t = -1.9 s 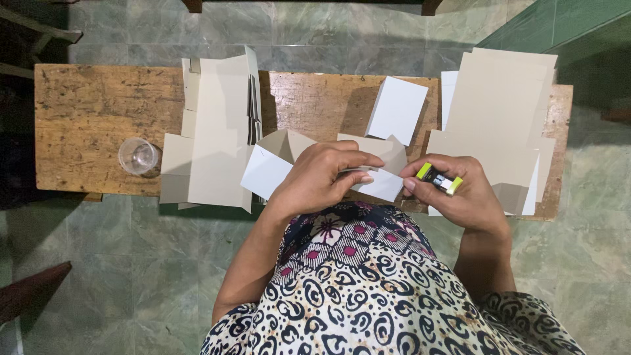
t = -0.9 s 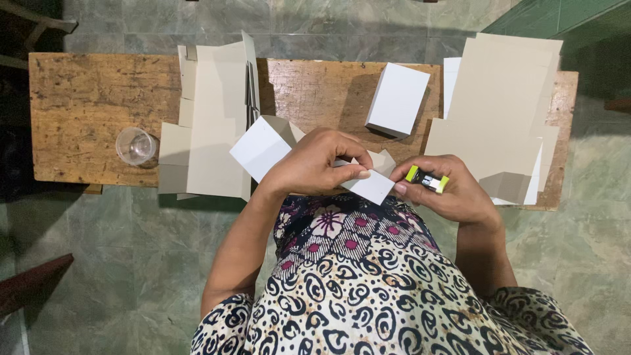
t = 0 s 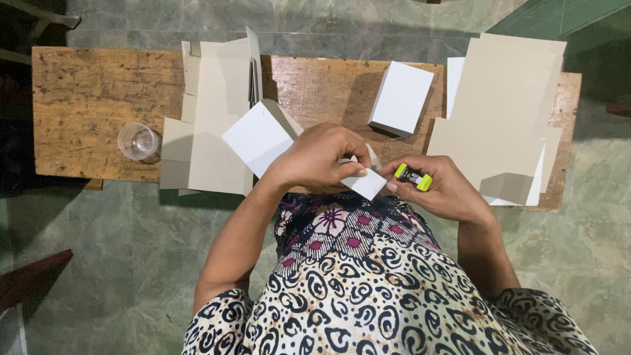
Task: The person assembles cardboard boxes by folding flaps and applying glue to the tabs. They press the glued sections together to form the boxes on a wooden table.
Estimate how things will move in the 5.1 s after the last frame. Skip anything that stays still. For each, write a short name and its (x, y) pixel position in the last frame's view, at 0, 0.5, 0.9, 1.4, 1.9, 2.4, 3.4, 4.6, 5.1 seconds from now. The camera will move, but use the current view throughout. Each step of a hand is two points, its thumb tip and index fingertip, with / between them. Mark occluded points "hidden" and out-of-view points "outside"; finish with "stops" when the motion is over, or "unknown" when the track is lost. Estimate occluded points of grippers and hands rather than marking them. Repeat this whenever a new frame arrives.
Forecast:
green and black stapler: (413, 177) (390, 171) (382, 177) (383, 176) (424, 138) (459, 141) (400, 148) (401, 154) (382, 155)
white cardboard box with hinged lid: (306, 156) (293, 143) (293, 137) (300, 123) (324, 136) (352, 149) (355, 154) (345, 174) (343, 172)
left hand: (362, 175)/(361, 168) (354, 163)/(353, 165) (358, 166)/(366, 163) (362, 174)/(364, 160) (349, 156)/(352, 153) (283, 113)/(291, 101) (306, 99)/(307, 111) (327, 158)/(339, 135) (341, 164)/(352, 137)
right hand: (388, 187)/(385, 175) (375, 192)/(378, 161) (367, 198)/(385, 167) (367, 193)/(374, 171) (410, 168)/(404, 134) (427, 146)/(413, 135) (369, 149)/(373, 148) (388, 176)/(373, 143) (377, 177)/(370, 136)

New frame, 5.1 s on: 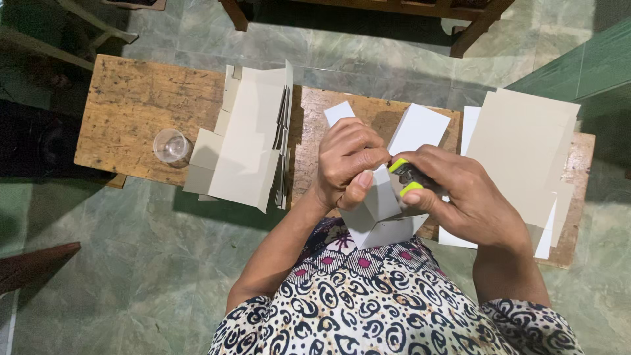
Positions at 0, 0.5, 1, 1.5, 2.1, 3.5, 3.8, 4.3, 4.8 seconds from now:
green and black stapler: (407, 177) (403, 184) (401, 185) (418, 149) (421, 140) (454, 169) (451, 179) (457, 214) (444, 207)
white cardboard box with hinged lid: (371, 187) (365, 183) (362, 179) (369, 184) (365, 193) (386, 192) (383, 199) (387, 220) (378, 199)
left hand: (370, 179)/(382, 158) (377, 179)/(386, 158) (384, 182)/(394, 154) (343, 145)/(360, 139) (290, 105)/(321, 116) (334, 179)/(334, 142) (325, 188)/(331, 153) (327, 229)/(352, 184) (348, 196)/(355, 182)
right hand: (401, 195)/(397, 160) (386, 203)/(394, 169) (383, 201)/(394, 179) (398, 173)/(392, 145) (408, 138)/(400, 131) (434, 183)/(430, 156) (436, 193)/(429, 164) (441, 230)/(426, 196) (420, 214)/(429, 188)

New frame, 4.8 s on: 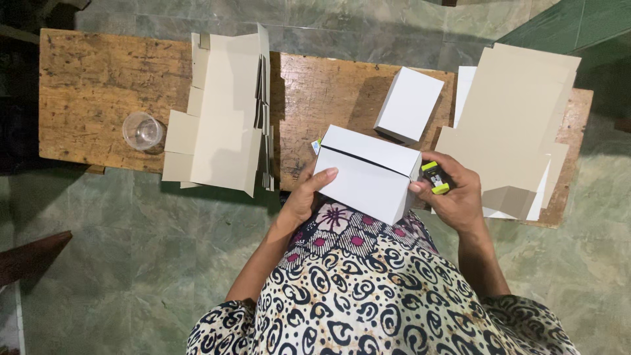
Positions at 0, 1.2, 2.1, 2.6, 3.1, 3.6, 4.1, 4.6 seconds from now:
green and black stapler: (435, 177) (398, 195) (431, 161) (437, 137) (414, 149) (376, 124) (397, 152) (396, 146)
white cardboard box with hinged lid: (366, 174) (357, 166) (374, 166) (385, 155) (371, 175) (352, 170) (342, 137) (353, 127)
left hand: (334, 173)/(340, 156) (349, 138)/(338, 114) (380, 144)/(371, 121) (400, 128)/(375, 90) (384, 179)/(353, 109) (356, 172)/(339, 115) (303, 137)/(327, 120) (340, 138)/(322, 118)
right hand: (410, 187)/(419, 158) (370, 203)/(389, 157) (404, 148)/(416, 122) (415, 118)/(417, 106) (389, 135)/(390, 122) (354, 123)/(350, 117) (382, 149)/(375, 144) (380, 129)/(376, 140)

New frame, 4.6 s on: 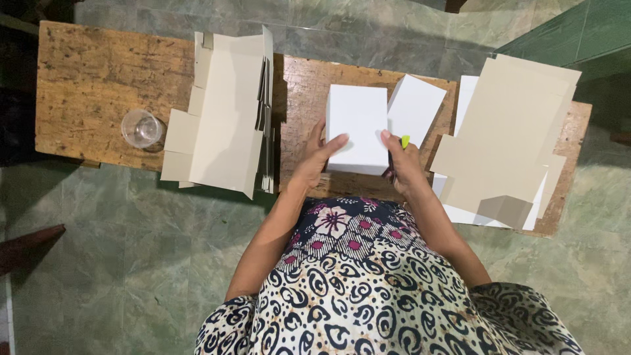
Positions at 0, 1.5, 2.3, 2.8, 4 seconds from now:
green and black stapler: (399, 150) (385, 148) (429, 128) (430, 108) (322, 139)
white cardboard box with hinged lid: (357, 129) (349, 130) (371, 100) (359, 102) (363, 115)
closed white cardboard box: (415, 109) (415, 109) (410, 113) (403, 104) (419, 116)
left hand: (344, 141)/(326, 119) (336, 127)/(325, 116) (364, 96)/(351, 80) (354, 114)/(339, 93) (293, 149)/(280, 137)
right hand: (384, 133)/(379, 143) (363, 156)/(372, 135) (410, 127)/(434, 107) (412, 106)/(430, 87) (307, 143)/(321, 142)

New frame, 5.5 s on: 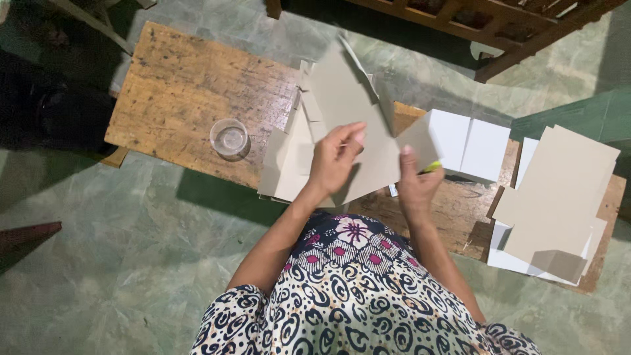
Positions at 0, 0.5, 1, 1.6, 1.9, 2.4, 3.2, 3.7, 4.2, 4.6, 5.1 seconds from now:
green and black stapler: (432, 167) (410, 165) (434, 119) (451, 159) (446, 184) (457, 182) (461, 195) (467, 203) (486, 182) (443, 187) (440, 191)
creased cardboard box blank: (357, 123) (347, 132) (377, 126) (382, 157) (395, 142) (402, 109) (409, 124) (408, 143) (422, 156) stops
left hand: (358, 131)/(365, 124) (371, 175)/(377, 162) (361, 144)/(350, 148) (380, 141)/(369, 142) (403, 170)/(391, 165) (408, 208)/(413, 133) (391, 183)/(418, 132) (390, 194)/(417, 141) (392, 198)/(419, 145) (398, 200)/(427, 152) (406, 197)/(436, 156)
right hand: (402, 150)/(409, 146) (397, 159)/(393, 154) (410, 113)/(410, 95) (411, 158)/(416, 149) (410, 174)/(423, 152) (417, 174)/(427, 173) (418, 185)/(425, 173) (426, 192)/(432, 181) (498, 220)/(467, 151) (435, 218)/(429, 156) (426, 220)/(429, 170)

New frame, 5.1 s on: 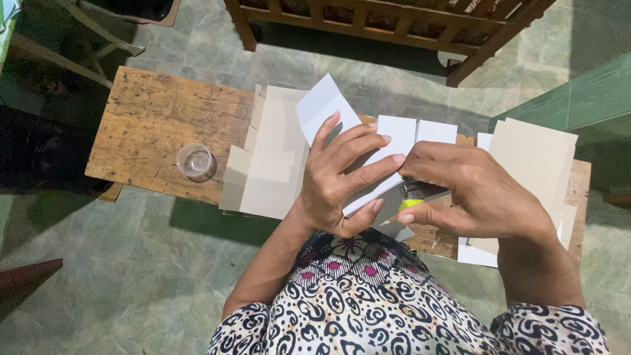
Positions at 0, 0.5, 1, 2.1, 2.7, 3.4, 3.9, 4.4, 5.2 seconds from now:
green and black stapler: (411, 192) (409, 191) (419, 152) (494, 146) (452, 134) (461, 142) (453, 166) (465, 179) (463, 187)
creased cardboard box blank: (357, 161) (355, 158) (344, 157) (371, 170) (339, 169) (346, 160) (341, 166) (350, 174) (354, 175)
left hand: (380, 202)/(399, 159) (377, 203)/(397, 160) (359, 183)/(369, 139) (334, 184)/(328, 121) (364, 168)/(350, 150) (352, 175)/(350, 174) (369, 165)/(361, 159) (371, 172)/(363, 167) (375, 177)/(376, 154)
right hand: (401, 223)/(399, 173) (395, 217)/(403, 183) (403, 185)/(393, 150) (461, 162)/(458, 158) (426, 132)/(413, 133) (432, 134)/(435, 140) (417, 170)/(410, 160) (423, 184)/(420, 177) (423, 191)/(420, 184)

